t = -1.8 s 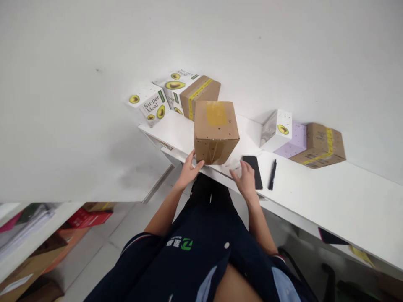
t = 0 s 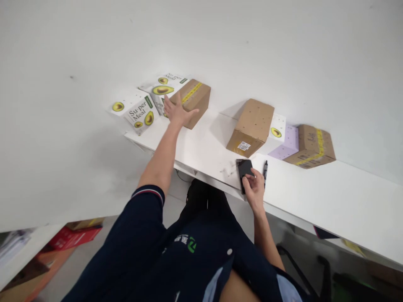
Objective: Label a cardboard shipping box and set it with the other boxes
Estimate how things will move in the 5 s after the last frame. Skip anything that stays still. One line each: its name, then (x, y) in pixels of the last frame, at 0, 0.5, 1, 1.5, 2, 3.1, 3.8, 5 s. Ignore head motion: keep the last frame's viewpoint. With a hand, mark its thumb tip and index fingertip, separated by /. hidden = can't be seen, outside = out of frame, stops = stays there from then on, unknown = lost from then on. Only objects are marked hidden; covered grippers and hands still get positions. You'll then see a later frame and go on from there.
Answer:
small cardboard box with yellow tape stripe: (192, 102) (198, 123) (203, 169) (211, 167) (220, 166) (222, 162) (221, 159) (223, 147)
left hand: (199, 114)/(180, 96) (195, 139)/(183, 120) (168, 158)/(174, 155) (177, 166)/(184, 160) (171, 164)/(184, 160) (180, 160)/(182, 155) (172, 154)/(179, 154) (215, 154)/(202, 142)
right hand: (245, 177)/(250, 169) (237, 182)/(240, 175) (230, 178)/(233, 167) (230, 182)/(232, 173) (230, 183)/(235, 168) (229, 178)/(235, 165) (223, 184)/(231, 167) (235, 179)/(235, 172)

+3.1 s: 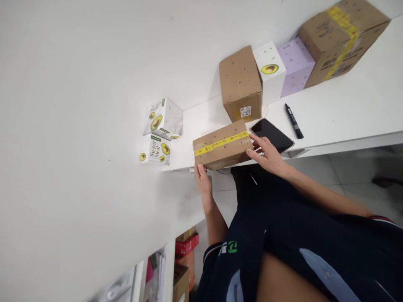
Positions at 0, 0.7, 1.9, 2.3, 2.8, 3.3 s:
small cardboard box with yellow tape stripe: (222, 145) (221, 143) (207, 136) (206, 133) (204, 133) (203, 136)
black marker pen: (293, 121) (293, 121) (293, 121) (293, 121) (291, 117) (303, 90)
left hand: (198, 163)/(199, 158) (190, 163)/(197, 158) (217, 141)/(202, 138) (223, 138)/(208, 134) stops
right hand: (246, 151)/(246, 135) (245, 159)/(242, 140) (253, 148)/(248, 141) (265, 133)/(264, 125) (288, 123)/(294, 115) (283, 103)/(281, 95)

